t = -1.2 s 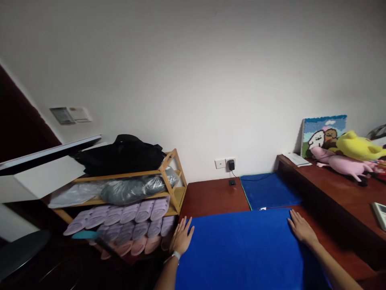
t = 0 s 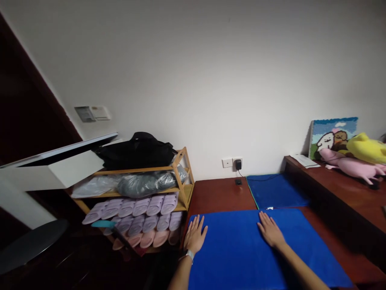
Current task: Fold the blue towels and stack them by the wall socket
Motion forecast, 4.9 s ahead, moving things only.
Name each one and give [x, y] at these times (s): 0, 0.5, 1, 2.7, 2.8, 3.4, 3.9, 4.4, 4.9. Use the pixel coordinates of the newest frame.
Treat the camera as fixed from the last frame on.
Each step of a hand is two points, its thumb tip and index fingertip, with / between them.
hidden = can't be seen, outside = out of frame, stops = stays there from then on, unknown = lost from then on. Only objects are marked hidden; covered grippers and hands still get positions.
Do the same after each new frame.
left hand: [206, 226]/[203, 216] [206, 225]/[203, 215] [202, 255]/[200, 240] [195, 257]/[194, 242] [199, 245]/[197, 232] [203, 221]/[201, 212] stops
right hand: [258, 224]/[258, 214] [297, 221]/[297, 213] [240, 238]/[240, 225] [265, 236]/[264, 222] [254, 231]/[253, 219] [291, 219]/[291, 212] [295, 219]/[294, 213] [252, 222]/[250, 213] [294, 220]/[295, 212]

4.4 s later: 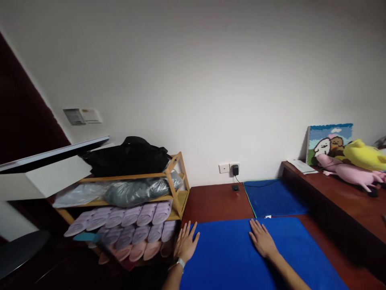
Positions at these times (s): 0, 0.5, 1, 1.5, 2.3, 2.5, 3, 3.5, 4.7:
right hand: [249, 233]/[248, 222] [293, 229]/[294, 221] [265, 226]/[266, 217] [226, 233]/[228, 222] [292, 226]/[290, 219] [267, 223]/[267, 214] [248, 234]/[249, 222] [294, 229]/[295, 220] [291, 234]/[293, 224]

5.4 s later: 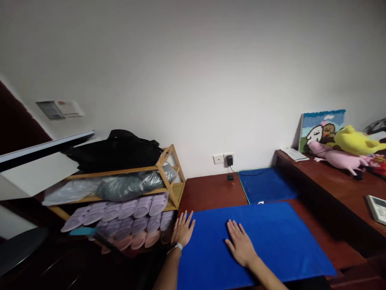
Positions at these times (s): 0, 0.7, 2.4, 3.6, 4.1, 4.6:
blue towel: [250, 243] [250, 243] [244, 245] [197, 257] [199, 255] [200, 265]
left hand: [193, 220]/[192, 211] [193, 221]/[191, 211] [317, 267]/[318, 261] outside unknown
right hand: [228, 240]/[227, 223] [291, 212]/[287, 206] [287, 204]/[283, 203] [184, 212]/[179, 213] [183, 222]/[181, 223] [185, 218]/[186, 218]

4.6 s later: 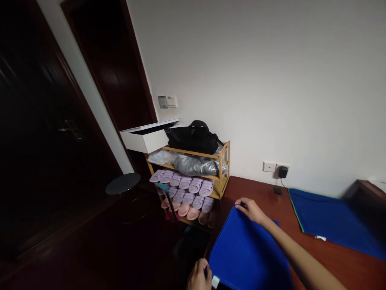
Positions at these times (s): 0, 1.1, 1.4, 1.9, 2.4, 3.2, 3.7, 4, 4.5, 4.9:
blue towel: [250, 254] outside outside [296, 252] [270, 240] [270, 250] stops
left hand: [206, 267]/[210, 268] [242, 205]/[235, 198] [247, 228]/[241, 224] [240, 191]/[240, 190] [253, 225]/[257, 218] [270, 269]/[273, 249] [277, 267]/[276, 247] [277, 268]/[276, 247] [288, 235]/[286, 225] [258, 222]/[254, 211]
right hand: [236, 206]/[235, 206] outside/[376, 232] outside [320, 205]/[316, 205] [270, 257]/[267, 244] [282, 267]/[284, 251] [290, 246]/[289, 233] [285, 229]/[287, 220] [286, 234]/[287, 223] [286, 233]/[288, 223]

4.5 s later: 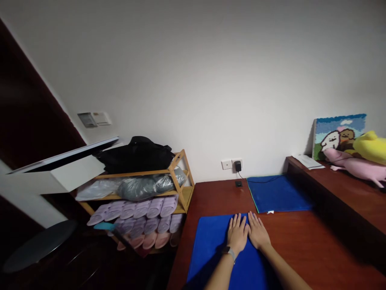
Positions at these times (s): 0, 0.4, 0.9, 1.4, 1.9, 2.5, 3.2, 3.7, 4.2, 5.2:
left hand: [247, 227]/[245, 217] [223, 225]/[220, 215] [211, 224]/[207, 215] [249, 227]/[248, 218] [211, 226]/[208, 216] [224, 226]/[220, 214] [212, 233]/[206, 222] [213, 232]/[206, 221] [242, 248]/[239, 232] [225, 249]/[220, 232]
right hand: [248, 225]/[248, 214] [247, 225]/[249, 214] [247, 225]/[249, 214] [249, 227]/[248, 216] [247, 224]/[249, 214] [247, 227]/[249, 216] [248, 226]/[249, 215] [250, 239]/[251, 226] [250, 239]/[251, 226] [253, 256]/[255, 240]

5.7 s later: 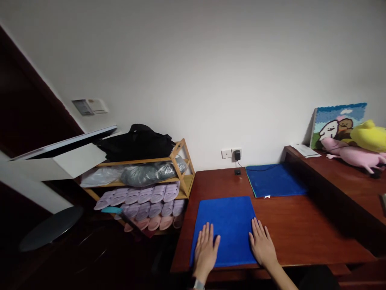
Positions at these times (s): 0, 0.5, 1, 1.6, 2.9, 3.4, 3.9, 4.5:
left hand: [218, 238]/[212, 224] [204, 241]/[197, 228] [249, 243]/[247, 225] [204, 249]/[199, 234] [209, 229]/[203, 219] [206, 229]/[200, 219] [205, 229]/[199, 218] [211, 224]/[205, 214]
right hand: [249, 233]/[251, 220] [251, 245]/[252, 230] [252, 248]/[250, 233] [251, 248]/[252, 232] [250, 237]/[251, 224] [250, 237]/[252, 223] [247, 224]/[248, 213] [246, 217]/[248, 207]

